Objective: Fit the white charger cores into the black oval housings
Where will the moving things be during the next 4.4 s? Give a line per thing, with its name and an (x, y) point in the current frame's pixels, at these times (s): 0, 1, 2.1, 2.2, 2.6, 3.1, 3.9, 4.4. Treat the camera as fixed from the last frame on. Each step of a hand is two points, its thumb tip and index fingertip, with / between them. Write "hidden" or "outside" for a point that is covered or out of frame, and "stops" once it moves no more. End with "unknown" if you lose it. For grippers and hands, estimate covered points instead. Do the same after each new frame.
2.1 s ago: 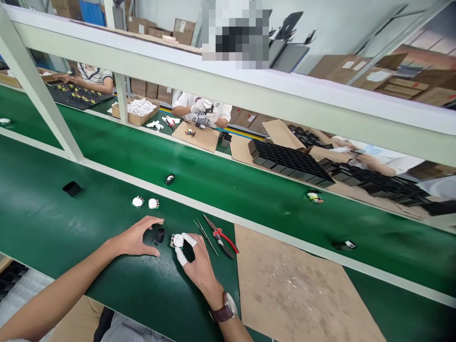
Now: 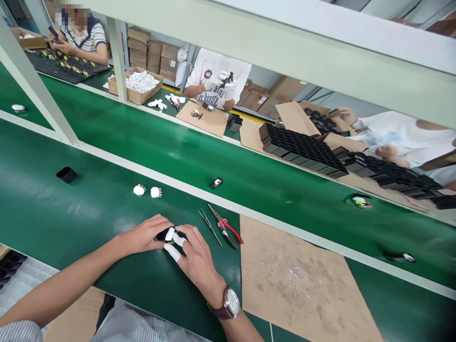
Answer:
metal tweezers: (209, 227) (209, 227) (205, 219) (202, 220) (180, 239) (178, 242) (177, 238) (177, 236)
left hand: (170, 244)/(177, 231) (167, 236)/(168, 230) (167, 240)/(172, 231) (166, 238)/(172, 234) (170, 244)/(177, 219) (170, 246)/(177, 226) (169, 243)/(177, 225) (169, 244)/(178, 222)
right hand: (170, 244)/(171, 240) (166, 237)/(163, 226) (210, 228)/(206, 218) (208, 229)/(201, 220) (192, 249)/(184, 246) (194, 256)/(186, 253) (187, 248)/(181, 251) (187, 241)/(178, 243)

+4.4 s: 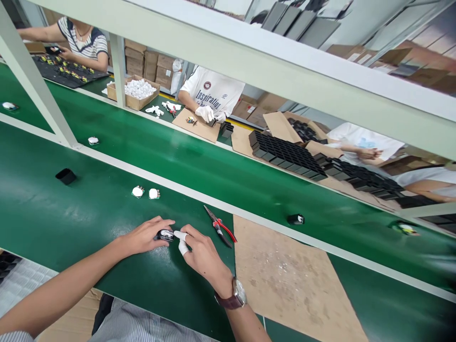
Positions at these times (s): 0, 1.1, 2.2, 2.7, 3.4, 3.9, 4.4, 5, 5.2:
black oval housing: (165, 236) (163, 235) (194, 244) (219, 228) (166, 158) (190, 171) stops
white charger core: (166, 234) (165, 233) (186, 239) hidden hidden (190, 169) stops
metal tweezers: (176, 236) (176, 236) (205, 236) (203, 233) (203, 221) (200, 220) (206, 231) stops
black oval housing: (66, 177) (66, 177) (66, 177) (66, 177) (66, 177) (66, 177) (72, 177) (166, 225) (163, 223)
white charger core: (93, 141) (93, 141) (93, 141) (93, 141) (93, 141) (177, 199) (168, 224) (187, 238) (188, 236)
left hand: (168, 243)/(176, 223) (168, 243)/(177, 219) (164, 241)/(164, 241) (160, 211)/(152, 219) (151, 158)/(148, 157) (169, 202)/(177, 188) (86, 174)/(82, 167) (174, 244)/(178, 213) (166, 244)/(173, 210)
right hand: (186, 240)/(177, 242) (185, 240)/(177, 242) (179, 240)/(174, 229) (195, 231)/(190, 218) (209, 230)/(199, 219) (204, 229)/(196, 221) (167, 231)/(169, 220) (187, 241)/(186, 228) (188, 240)/(189, 227)

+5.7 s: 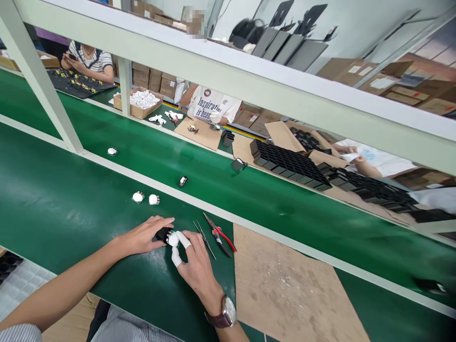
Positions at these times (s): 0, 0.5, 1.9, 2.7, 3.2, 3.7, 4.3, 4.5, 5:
black oval housing: (163, 235) (163, 235) (166, 235) (169, 231) (174, 238) (178, 242) (164, 239) stops
white charger core: (112, 151) (112, 151) (112, 151) (112, 151) (170, 177) (132, 189) stops
left hand: (165, 242)/(176, 219) (164, 241)/(175, 215) (168, 244)/(175, 217) (165, 240)/(175, 216) (168, 178)/(169, 170) (144, 200)/(141, 185) (167, 249)/(177, 230) (166, 247)/(176, 231) (161, 239)/(173, 226)

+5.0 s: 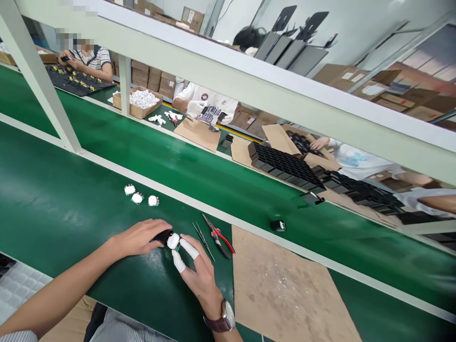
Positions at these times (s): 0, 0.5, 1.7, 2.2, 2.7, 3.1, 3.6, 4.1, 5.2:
metal tweezers: (204, 241) (204, 241) (204, 241) (204, 241) (204, 241) (204, 241) (200, 236) (181, 247) (181, 248)
black oval housing: (164, 237) (164, 234) (163, 238) (159, 237) (158, 241) (159, 243) (166, 242) (166, 245) (166, 247)
left hand: (161, 241)/(173, 228) (163, 242)/(172, 226) (166, 248)/(174, 233) (164, 246)/(172, 233) (164, 249)/(174, 220) stops
right hand: (181, 252)/(181, 239) (180, 253)/(181, 241) (175, 250)/(171, 244) (165, 249)/(164, 240) (167, 248)/(163, 237) (169, 250)/(165, 240) (193, 242)/(194, 228) (194, 262)/(186, 260) (190, 254)/(184, 258)

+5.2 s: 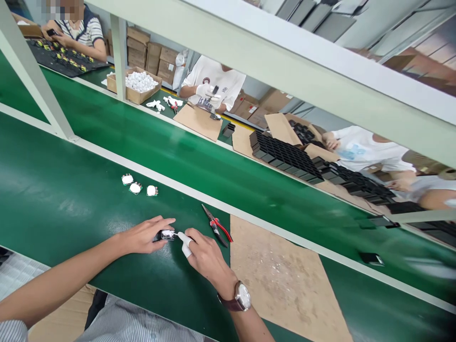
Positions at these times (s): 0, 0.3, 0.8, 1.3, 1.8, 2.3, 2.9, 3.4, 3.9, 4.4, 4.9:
left hand: (164, 240)/(178, 220) (165, 240)/(178, 219) (165, 240)/(178, 219) (165, 240)/(178, 220) (164, 240)/(178, 220) (165, 241)/(178, 220) (165, 240)/(177, 220) (167, 245)/(177, 219) (170, 249)/(177, 220) (171, 249)/(177, 221) (168, 246)/(178, 222)

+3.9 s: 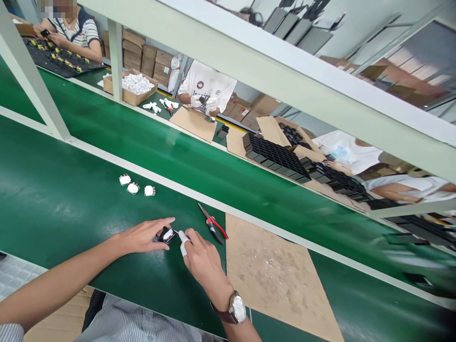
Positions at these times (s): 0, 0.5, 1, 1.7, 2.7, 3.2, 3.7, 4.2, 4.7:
metal tweezers: (180, 233) (180, 234) (179, 235) (194, 233) (203, 237) (199, 237) (193, 229) (190, 222) (193, 221)
black oval housing: (166, 236) (167, 236) (166, 237) (173, 237) (166, 234) (168, 235) (172, 236) (165, 213) (169, 165)
white charger core: (168, 235) (168, 235) (168, 235) (174, 235) (169, 232) (170, 232) (172, 233) (171, 193) (171, 164)
left hand: (168, 248)/(175, 219) (169, 247)/(175, 220) (166, 245)/(176, 222) (168, 242)/(177, 236) (166, 239)/(170, 228) (166, 241)/(170, 227) (168, 241)/(172, 244) (165, 209)/(159, 215) (174, 169)/(172, 167)
right hand: (190, 244)/(184, 247) (185, 245)/(181, 246) (192, 245)/(185, 250) (197, 237)/(191, 229) (178, 244)/(174, 230) (186, 238)/(182, 225) (198, 236)/(191, 225) (197, 233)/(189, 223) (199, 231)/(192, 221)

